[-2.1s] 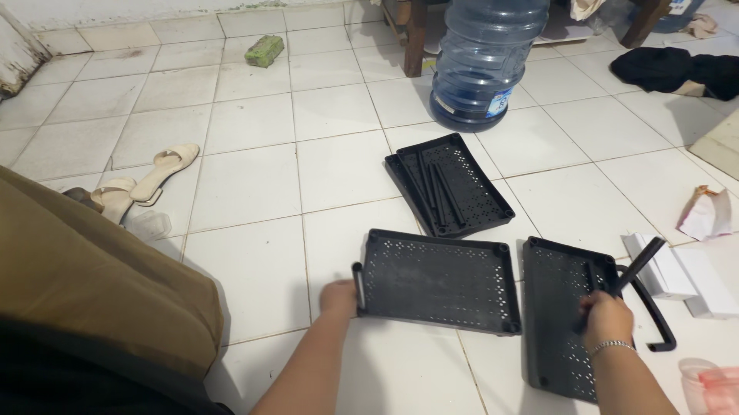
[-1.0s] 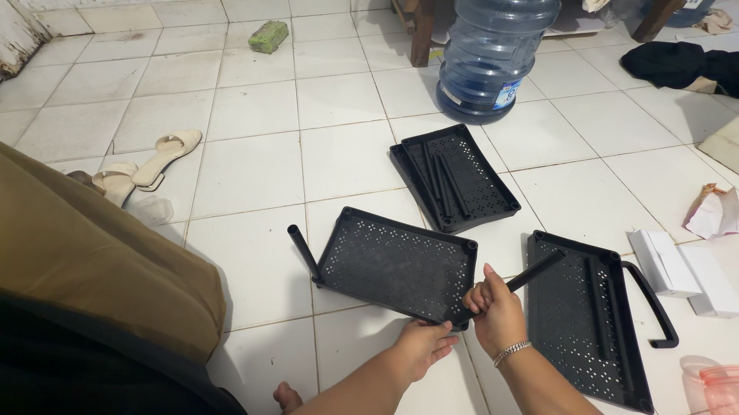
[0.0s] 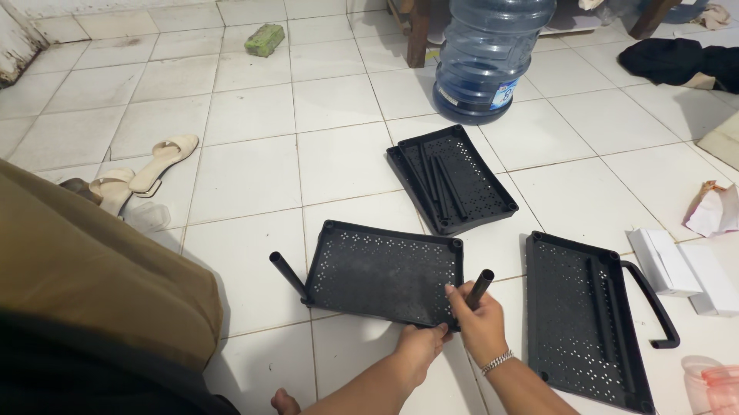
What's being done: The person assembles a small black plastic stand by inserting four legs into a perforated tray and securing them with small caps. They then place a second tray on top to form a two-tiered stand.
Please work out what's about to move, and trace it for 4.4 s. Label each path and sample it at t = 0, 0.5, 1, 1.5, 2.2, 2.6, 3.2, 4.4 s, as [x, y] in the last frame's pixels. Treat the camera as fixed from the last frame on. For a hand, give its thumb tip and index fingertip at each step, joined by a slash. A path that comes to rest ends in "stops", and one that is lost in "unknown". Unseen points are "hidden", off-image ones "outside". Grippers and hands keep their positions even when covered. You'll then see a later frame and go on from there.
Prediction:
black perforated tray with wheels: [385, 274] [379, 271] [378, 267] [384, 259] [387, 271] [389, 270] [382, 264] [373, 273]
black plastic tube leg: [473, 297] [465, 311] [461, 306] [468, 300] [472, 308] [473, 308] [473, 308] [463, 304]
left hand: [444, 326]/[443, 325] [437, 324]/[434, 326] [441, 320]/[429, 347] [441, 325]/[444, 307] [450, 338]/[444, 326] [460, 341]/[452, 328] [455, 333]/[444, 321] [433, 329]/[441, 330]
right hand: [449, 291]/[455, 306] [442, 297]/[452, 321] [438, 296]/[448, 320] [444, 285]/[448, 306] [447, 293]/[452, 316] [567, 285]/[494, 247] [515, 281]/[469, 279] [436, 294]/[445, 318]

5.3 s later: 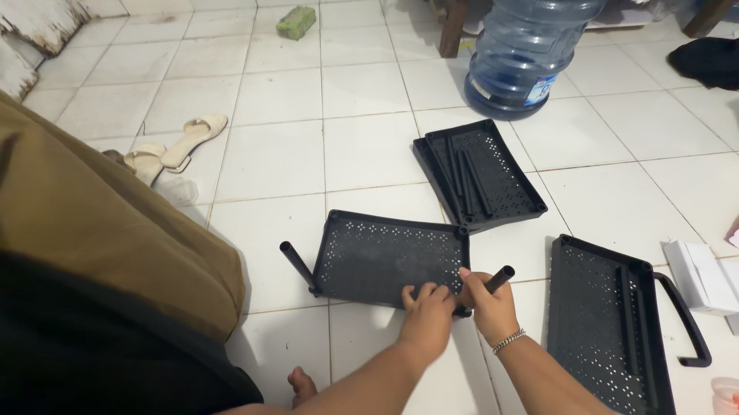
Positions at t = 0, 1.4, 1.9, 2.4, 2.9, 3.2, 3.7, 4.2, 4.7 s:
black perforated tray with wheels: [390, 261] [506, 182] [507, 225] [422, 191] [442, 290] [441, 298] [459, 276] [470, 279] [483, 280]
black plastic tube leg: [486, 288] [492, 345] [454, 326] [326, 197] [321, 292] [344, 253] [402, 192] [417, 195] [417, 195]
black plastic tube leg: [627, 320] [627, 320] [627, 320] [627, 320] [627, 320] [627, 320] [627, 320] [626, 303] [565, 274]
left hand: [457, 310]/[456, 298] [453, 258]/[455, 216] [458, 268]/[448, 267] [364, 223]/[368, 227] [372, 284]/[370, 285] [345, 235]/[354, 253] [397, 259]/[389, 265] [394, 283]/[389, 262] [412, 290]/[416, 289]
right hand: [464, 269]/[473, 295] [439, 314]/[465, 323] [422, 325]/[449, 355] [546, 255]/[512, 276] [542, 268]/[518, 279] [506, 319]/[497, 323] [550, 289]/[541, 314] [615, 320]/[639, 322] [694, 250]/[652, 239]

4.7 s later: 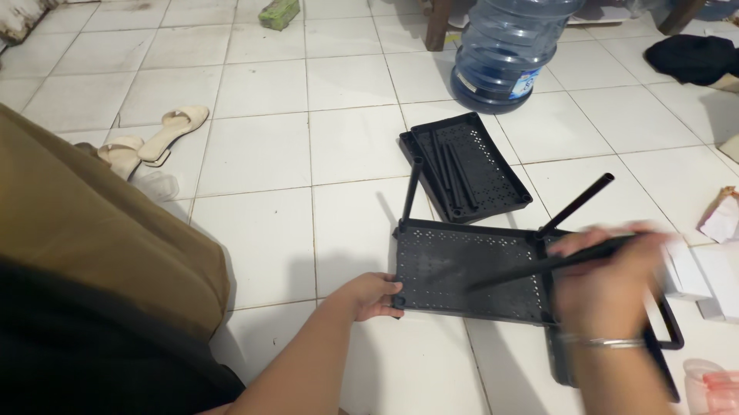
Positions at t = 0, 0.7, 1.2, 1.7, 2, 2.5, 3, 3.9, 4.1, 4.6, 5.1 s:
black perforated tray with wheels: [471, 272] [487, 267] [483, 262] [485, 257] [482, 253] [481, 249] [475, 247] [485, 254] [492, 250] [448, 261] [437, 260]
black plastic tube leg: [552, 264] [431, 275] [426, 283] [433, 280] [435, 274] [435, 276] [436, 281] [438, 293] [420, 292] [328, 250] [328, 250]
left hand: [401, 284]/[405, 283] [413, 284]/[419, 288] [414, 286]/[418, 288] [419, 288]/[424, 287] [413, 286]/[421, 285] [419, 267]/[423, 281] [416, 264]/[426, 277] [417, 269]/[426, 281] [416, 269]/[425, 280] [353, 246]/[371, 269] [463, 334]/[459, 315]
right hand: [671, 238]/[632, 228] [468, 246]/[460, 258] [420, 262]/[442, 282] [418, 268]/[416, 294] [410, 274]/[419, 292] [416, 258]/[420, 283] [414, 267]/[421, 291] [378, 218]/[390, 175] [368, 227]/[372, 188] [634, 270]/[636, 280] [625, 336]/[648, 334]

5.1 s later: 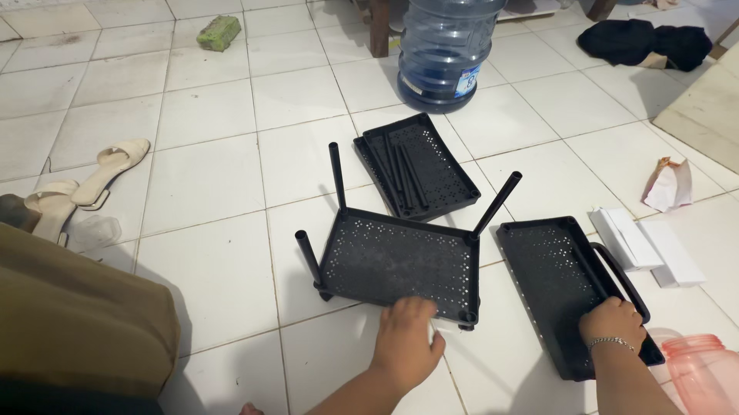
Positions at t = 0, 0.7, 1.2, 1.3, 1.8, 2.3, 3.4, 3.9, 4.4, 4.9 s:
black perforated tray with wheels: [400, 265] [358, 271] [361, 266] [361, 269] [364, 266] [361, 272] [356, 314] [295, 383] stops
black plastic tube leg: [592, 280] [506, 270] [465, 297] [469, 299] [468, 302] [464, 292] [463, 317] outside stops
left hand: [432, 338]/[428, 318] [403, 325]/[431, 308] [404, 323]/[427, 310] [402, 323]/[428, 309] [404, 324]/[429, 306] [402, 325]/[427, 309] [388, 257]/[390, 228] [301, 198]/[252, 175] [301, 201]/[260, 172] [297, 189]/[277, 168]
right hand: [593, 312]/[613, 307] [472, 259]/[485, 290] [440, 295]/[451, 312] [442, 294]/[454, 315] [449, 281]/[454, 308] [444, 284]/[456, 305] [443, 280]/[449, 305] [418, 183]/[445, 151] [501, 160]/[496, 162] [571, 284]/[576, 293]

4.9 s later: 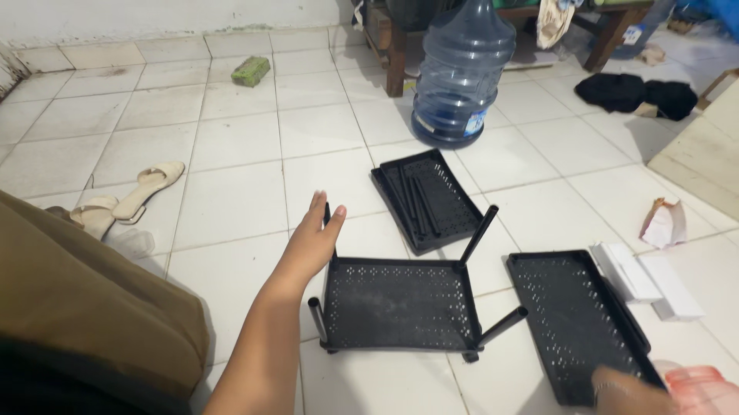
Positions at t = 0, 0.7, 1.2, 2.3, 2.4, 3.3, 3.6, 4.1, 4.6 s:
black perforated tray: [575, 323] [549, 182] [437, 248] [430, 250] [429, 252] [438, 245] stops
black plastic tube leg: [501, 326] [501, 326] [501, 326] [501, 326] [501, 326] [501, 303] [502, 297] [501, 289] [524, 295]
left hand: [344, 206]/[323, 191] [286, 190]/[325, 201] [327, 194]/[329, 198] [334, 207]/[346, 198] [334, 207]/[346, 196] [345, 193]/[348, 196] [349, 190]/[350, 200] [351, 186]/[351, 199] [345, 188]/[346, 199]
right hand: [580, 307]/[586, 317] [616, 250]/[602, 259] [540, 236]/[540, 255] [534, 253]/[531, 266] [534, 258]/[532, 271] [542, 260]/[527, 286] [548, 254]/[531, 284] [552, 254]/[536, 280] [560, 268]/[545, 280]

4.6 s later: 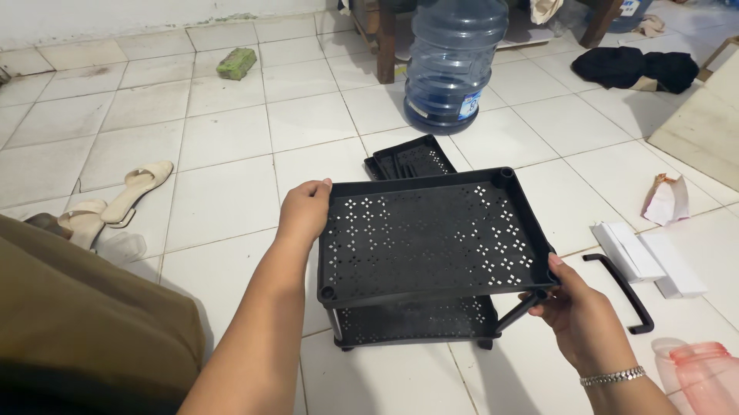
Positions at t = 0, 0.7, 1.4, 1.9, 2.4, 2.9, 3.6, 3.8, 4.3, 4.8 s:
black perforated tray with wheels: [413, 322] [413, 322] [413, 322] [413, 322] [413, 322] [413, 322] [413, 322] [413, 322] [413, 322] [399, 352]
black perforated tray: [430, 236] [417, 231] [413, 234] [409, 227] [411, 227] [411, 238] [406, 228] [404, 226] [402, 226] [389, 247]
black plastic tube leg: [335, 324] [335, 324] [335, 324] [335, 324] [335, 324] [335, 324] [335, 324] [335, 324] [335, 324] [292, 297]
black plastic tube leg: [518, 312] [517, 299] [507, 302] [496, 302] [499, 300] [499, 313] [496, 310] [490, 305] [487, 304] [461, 363]
left hand: [328, 182]/[330, 193] [516, 300]/[554, 229] [510, 286]/[546, 241] [501, 281]/[539, 238] [490, 276]/[542, 243] [486, 298]/[546, 253] [481, 285]/[535, 250] [486, 281]/[532, 247] [484, 284]/[532, 235] [514, 369]/[510, 325]
right hand: [557, 259]/[541, 272] [523, 297]/[526, 277] [510, 287]/[513, 273] [505, 290]/[510, 277] [504, 287]/[507, 274] [499, 290]/[502, 276] [505, 288]/[506, 274] [501, 287]/[504, 278] [519, 292]/[500, 274] [507, 242]/[493, 230]

